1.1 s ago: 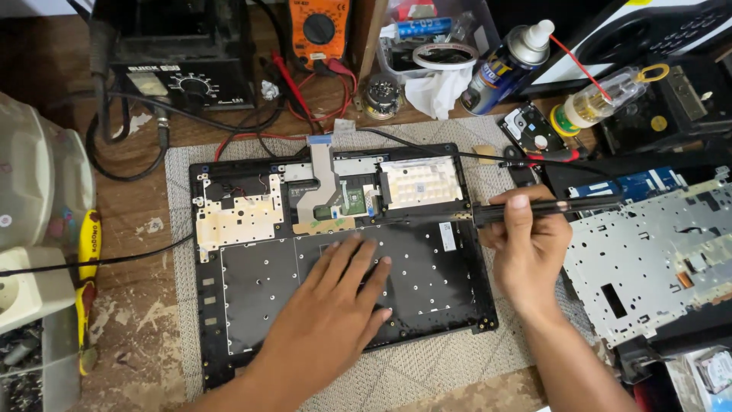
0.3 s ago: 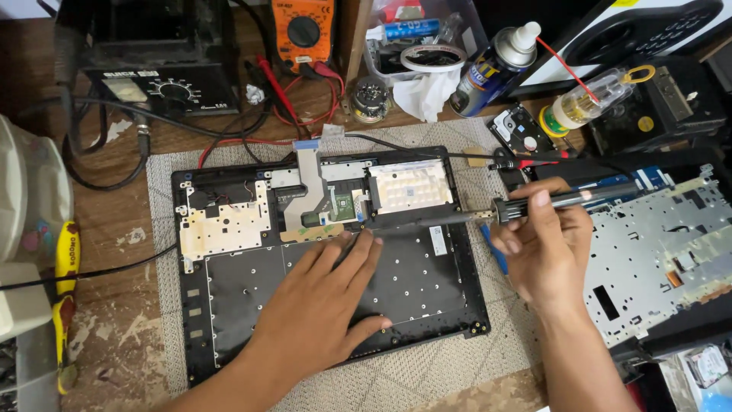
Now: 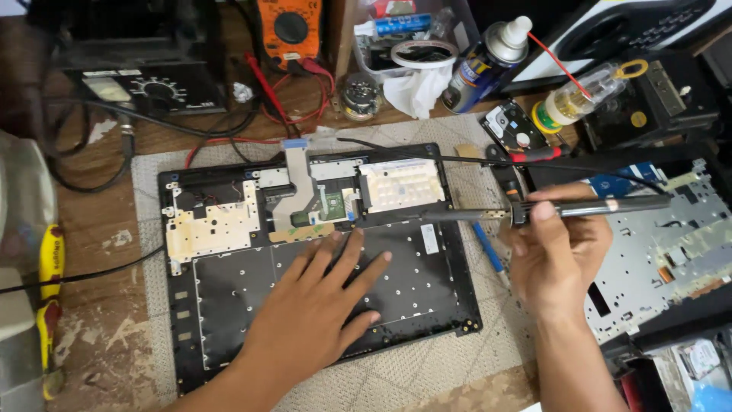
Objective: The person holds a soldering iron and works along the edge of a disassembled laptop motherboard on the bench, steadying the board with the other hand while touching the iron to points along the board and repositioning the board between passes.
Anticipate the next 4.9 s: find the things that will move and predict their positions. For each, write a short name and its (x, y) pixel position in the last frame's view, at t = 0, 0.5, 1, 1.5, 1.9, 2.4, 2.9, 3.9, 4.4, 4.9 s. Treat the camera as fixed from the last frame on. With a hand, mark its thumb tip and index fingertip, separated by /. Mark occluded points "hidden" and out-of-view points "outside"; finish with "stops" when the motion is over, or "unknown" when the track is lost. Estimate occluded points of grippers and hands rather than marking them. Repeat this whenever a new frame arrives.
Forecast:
black-handled soldering iron: (522, 213) (561, 232) (546, 232) (495, 229) (481, 220) (485, 231) (474, 234) (471, 243) (480, 228) (492, 229)
black laptop palmrest and keyboard assembly: (317, 262) (317, 262) (310, 261) (268, 270) stops
left hand: (379, 315)/(386, 253) (413, 296)/(420, 251) (431, 350)/(453, 286) (385, 360)/(407, 290) (384, 356)/(406, 310) (385, 357)/(402, 322) (381, 355)/(402, 323) (381, 357)/(399, 321) (379, 353)/(397, 323) (374, 355)/(396, 322)
right hand: (541, 206)/(536, 206) (572, 202)/(565, 212) (550, 198)/(555, 214) (497, 196)/(505, 214) (480, 191)/(491, 204) (484, 201)/(494, 215) (473, 205)/(479, 217) (467, 214)/(478, 230) (484, 199)/(489, 215) (494, 199)/(501, 216)

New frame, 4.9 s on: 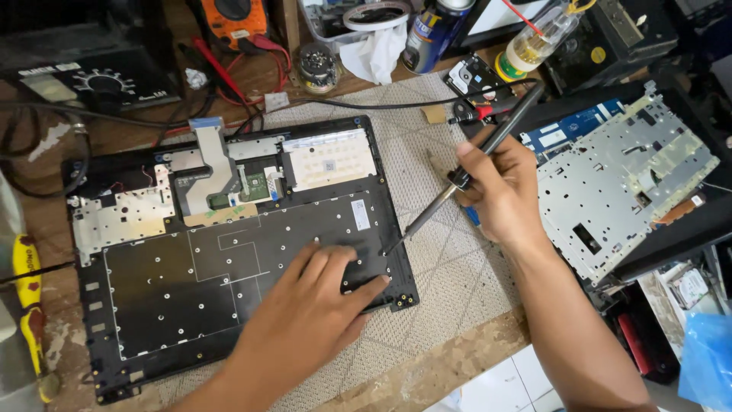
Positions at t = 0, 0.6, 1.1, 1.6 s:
black-handled soldering iron: (461, 177) (435, 190) stops
left hand: (363, 317)/(380, 283) (365, 336)/(381, 284) stops
right hand: (459, 148)/(468, 164) (435, 163)/(441, 174) stops

